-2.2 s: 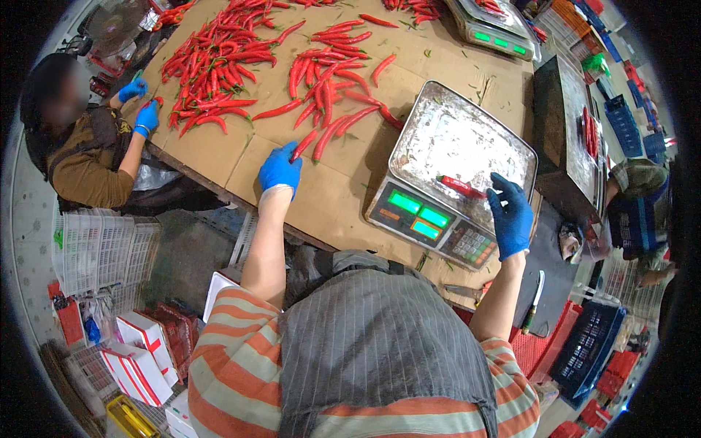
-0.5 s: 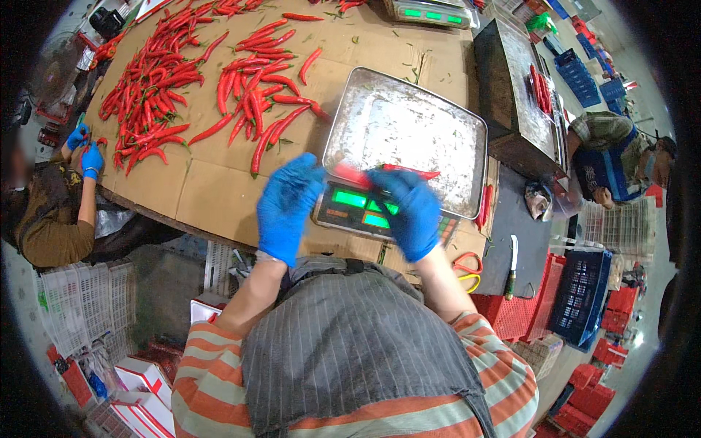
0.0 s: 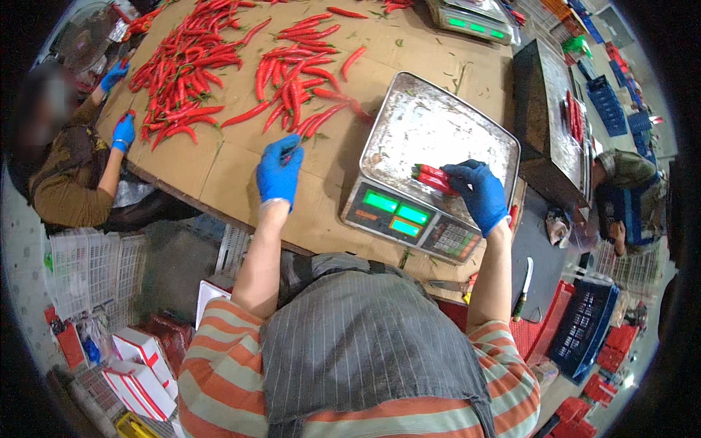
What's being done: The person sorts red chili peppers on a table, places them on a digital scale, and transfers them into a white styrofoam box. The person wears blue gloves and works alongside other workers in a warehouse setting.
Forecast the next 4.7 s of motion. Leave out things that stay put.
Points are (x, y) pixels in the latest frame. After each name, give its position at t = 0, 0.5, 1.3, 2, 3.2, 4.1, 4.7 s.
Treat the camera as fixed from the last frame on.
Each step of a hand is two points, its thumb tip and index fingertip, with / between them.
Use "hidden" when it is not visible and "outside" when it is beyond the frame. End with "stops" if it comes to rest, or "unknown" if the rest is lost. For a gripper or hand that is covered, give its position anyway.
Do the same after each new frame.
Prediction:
red chili pepper: (305, 126) (298, 129) (378, 186) (426, 153) (447, 172) stops
red chili pepper: (325, 116) (325, 116) (325, 116) (325, 116) (373, 184) (445, 148) (455, 166)
left hand: (299, 150)/(293, 139) (314, 132)/(310, 121) (347, 187)/(345, 161) (325, 171)/(320, 145) (348, 195)/(352, 169) (267, 145)/(276, 133) (296, 114)/(286, 102)
right hand: (457, 182)/(449, 173) (447, 197)/(448, 182) (411, 187)/(403, 178) (440, 170)/(441, 150) (404, 183)/(402, 162) (460, 167)/(462, 153) (471, 172)/(472, 166)

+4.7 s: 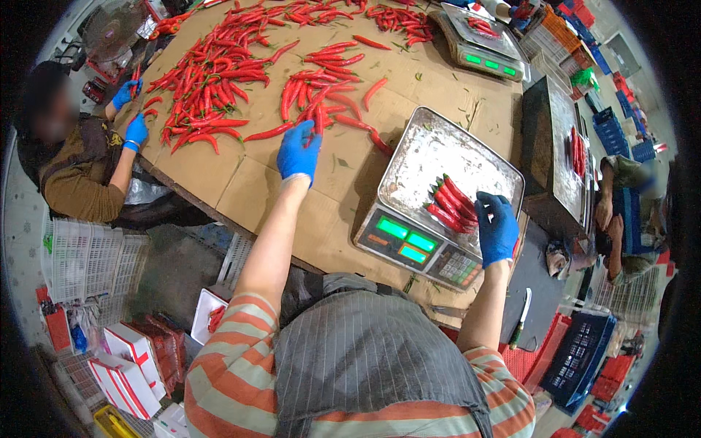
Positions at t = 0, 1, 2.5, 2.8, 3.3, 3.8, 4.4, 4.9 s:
red chili pepper: (319, 118) (359, 190) (454, 206) stops
red chili pepper: hidden (322, 130) (317, 119) (306, 113) (392, 197) (397, 213) (474, 189) (471, 194)
left hand: (318, 137)/(310, 124) (364, 197)/(354, 170) (319, 132)/(308, 117) (309, 128)/(300, 119) (363, 209)/(372, 184) (379, 215)/(380, 196) (299, 160)/(312, 167) (326, 140)/(326, 127)
right hand: (479, 206)/(479, 200) (373, 219)/(373, 198) (480, 219)/(483, 210) (493, 221)/(496, 214) (412, 217)/(434, 174) (426, 231)/(441, 209) (481, 207)/(482, 194) (490, 203)/(491, 191)

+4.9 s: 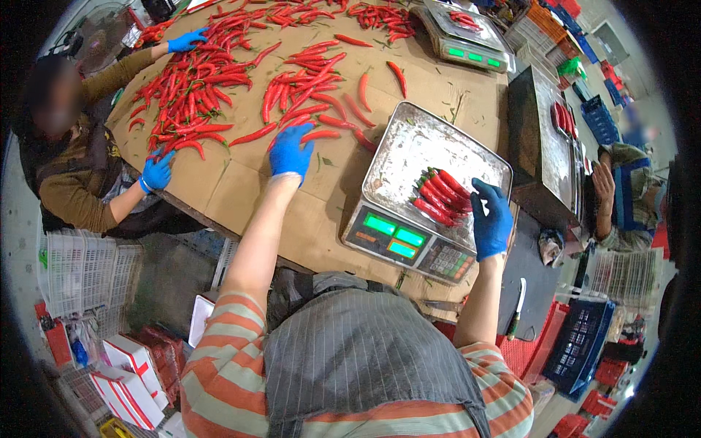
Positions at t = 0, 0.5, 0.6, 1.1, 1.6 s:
red chili pepper: (319, 136) (332, 146) (337, 163) (361, 201) (379, 221)
left hand: (310, 140)/(310, 126) (333, 144)/(332, 127) (338, 165)/(335, 144) (352, 196)/(338, 164) (373, 207)/(370, 199)
right hand: (477, 195)/(477, 183) (431, 228)/(437, 207) (398, 230)/(409, 200) (387, 223)/(390, 202) (394, 242)/(398, 227)

